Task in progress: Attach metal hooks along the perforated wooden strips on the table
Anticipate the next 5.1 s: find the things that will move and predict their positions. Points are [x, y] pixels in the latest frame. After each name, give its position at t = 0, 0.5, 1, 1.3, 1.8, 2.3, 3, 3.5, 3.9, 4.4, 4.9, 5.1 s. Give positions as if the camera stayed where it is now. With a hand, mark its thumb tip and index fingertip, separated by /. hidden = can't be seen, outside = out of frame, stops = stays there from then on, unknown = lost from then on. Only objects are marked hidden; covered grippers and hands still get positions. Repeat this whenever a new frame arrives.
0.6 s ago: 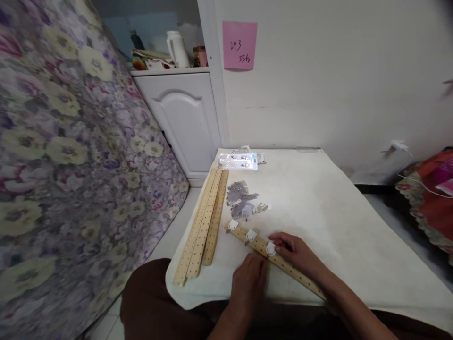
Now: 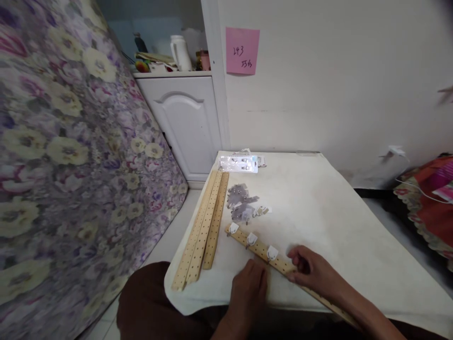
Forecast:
metal hook with white pad: [273, 253] [271, 253] [271, 254] [272, 253] [265, 248] stops
metal hook with white pad: hidden hidden hidden hidden hidden [263, 210] [267, 215] [287, 221] [292, 226] [285, 255] [289, 263] [289, 263]
left hand: [263, 272]/[267, 277] [262, 273]/[266, 278] [262, 274]/[266, 279] [262, 274]/[266, 279] [262, 275]/[266, 280] [262, 274]/[266, 280] [261, 273]/[266, 278] [260, 270]/[264, 276] [260, 271]/[265, 276] [263, 273]/[266, 278] [268, 277]/[272, 278] [276, 285]/[280, 276]
right hand: [292, 275]/[290, 260] [296, 279]/[295, 271] [294, 281]/[295, 275] [294, 280]/[295, 275] [286, 274]/[286, 269] [286, 259]/[285, 255] [275, 219]/[272, 219] [296, 224]/[288, 219] [296, 227]/[289, 220] [289, 255]/[283, 247] [292, 264]/[283, 258] [293, 264]/[284, 258]

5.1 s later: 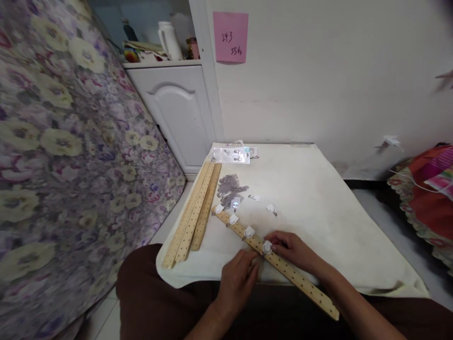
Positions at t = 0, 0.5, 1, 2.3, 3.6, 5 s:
metal hook with white pad: [271, 209] [271, 209] [271, 209] [271, 209] [278, 219] [290, 260]
left hand: [255, 266]/[260, 258] [262, 262]/[266, 257] [261, 261]/[266, 256] [261, 262]/[265, 260] [259, 262]/[264, 259] [290, 289]/[288, 275]
right hand: [272, 247]/[264, 242] [274, 248]/[266, 242] [274, 249]/[267, 241] [274, 250]/[268, 241] [284, 227]/[287, 232] [296, 262]/[295, 257]

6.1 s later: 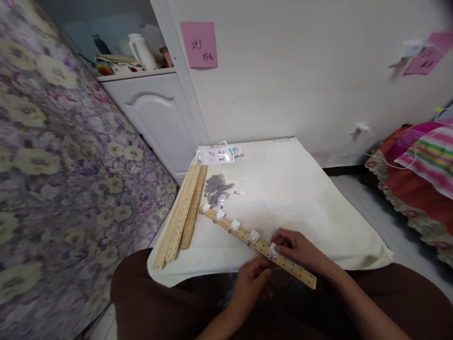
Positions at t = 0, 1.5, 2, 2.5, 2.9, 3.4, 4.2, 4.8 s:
metal hook with white pad: [240, 193] [240, 193] [240, 193] [240, 193] [240, 193] [238, 194] [298, 229] [304, 262]
left hand: [274, 270]/[275, 271] [271, 270]/[273, 271] [272, 266]/[276, 269] [271, 266]/[273, 272] [242, 262]/[239, 276] [238, 261]/[235, 272] [262, 287]/[264, 292] [301, 294]/[303, 282]
right hand: [277, 249]/[273, 246] [276, 241]/[275, 244] [276, 246]/[275, 247] [276, 242]/[276, 245] [269, 215]/[270, 217] [241, 198]/[240, 193] [301, 231]/[297, 224] [308, 263]/[298, 256]

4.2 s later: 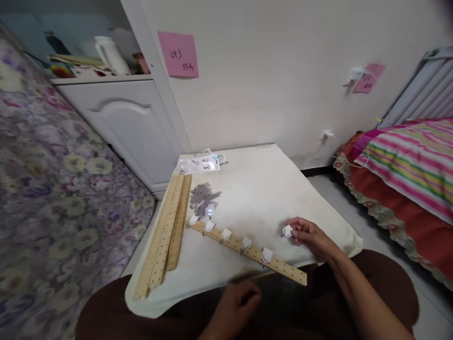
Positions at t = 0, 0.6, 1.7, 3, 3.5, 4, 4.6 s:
perforated wooden strip: [242, 248] [242, 248] [244, 247] [244, 250] [243, 252] [246, 251] [281, 184]
metal hook with white pad: [226, 234] [226, 234] [226, 234] [226, 235] [226, 237] [227, 235] [273, 170]
metal hook with white pad: [246, 244] [246, 244] [246, 244] [246, 244] [247, 246] [249, 245] [283, 180]
metal hook with white pad: [267, 255] [267, 255] [267, 255] [267, 256] [268, 257] [272, 256] [295, 194]
metal hook with white pad: [287, 231] [296, 262] [295, 266] [294, 270] [293, 272] [299, 272] [310, 209]
left hand: [260, 296]/[261, 302] [297, 294]/[297, 282] [293, 288]/[296, 283] [287, 293]/[288, 285] [282, 297]/[284, 287] [281, 299]/[282, 289] unknown
right hand: [290, 232]/[286, 226] [300, 263]/[290, 257] [297, 265]/[288, 262] [303, 275]/[299, 279] [302, 278]/[300, 283] [308, 278]/[305, 282] [312, 217]/[313, 217]

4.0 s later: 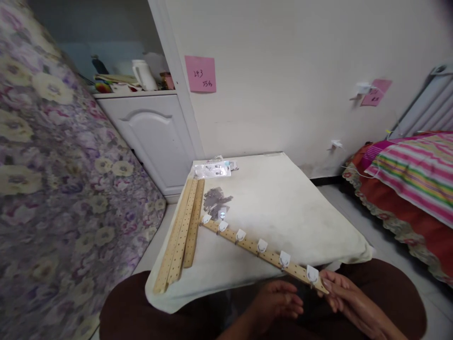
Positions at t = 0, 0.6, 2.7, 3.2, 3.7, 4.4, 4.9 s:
perforated wooden strip: [259, 251] [292, 189] [302, 179] [302, 181] [302, 188] stops
metal hook with white pad: [241, 235] [284, 176] [296, 171] [296, 173] [296, 179] stops
metal hook with white pad: [262, 246] [294, 186] [304, 180] [304, 182] [304, 187] stops
metal hook with white pad: [285, 259] [306, 199] [312, 191] [312, 193] stops
metal hook with white pad: [312, 275] [321, 214] [321, 201] [321, 203] stops
right hand: [321, 282]/[318, 286] [323, 223]/[324, 222] [318, 204]/[319, 204] [321, 207]/[322, 205] [328, 222]/[329, 218] [322, 224]/[322, 221] [257, 242]/[256, 240]

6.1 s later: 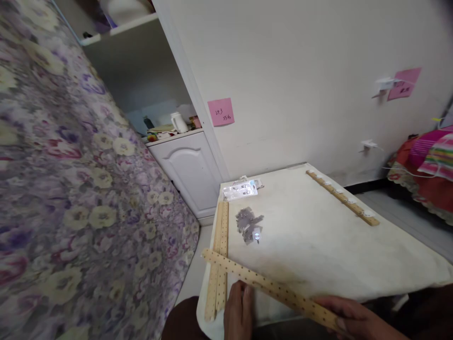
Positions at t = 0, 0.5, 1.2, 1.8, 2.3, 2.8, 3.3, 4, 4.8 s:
perforated wooden strip: [273, 287] [303, 280] [296, 266] [288, 262] [288, 265] [275, 264] [274, 263] [287, 267] [282, 267]
left hand: [249, 287]/[252, 286] [258, 280]/[259, 274] [249, 272]/[245, 257] [250, 274]/[246, 257] [249, 276]/[246, 258] [249, 279]/[246, 259] [249, 278]/[246, 259] stops
right hand: [337, 321]/[312, 303] [363, 314]/[343, 291] unknown

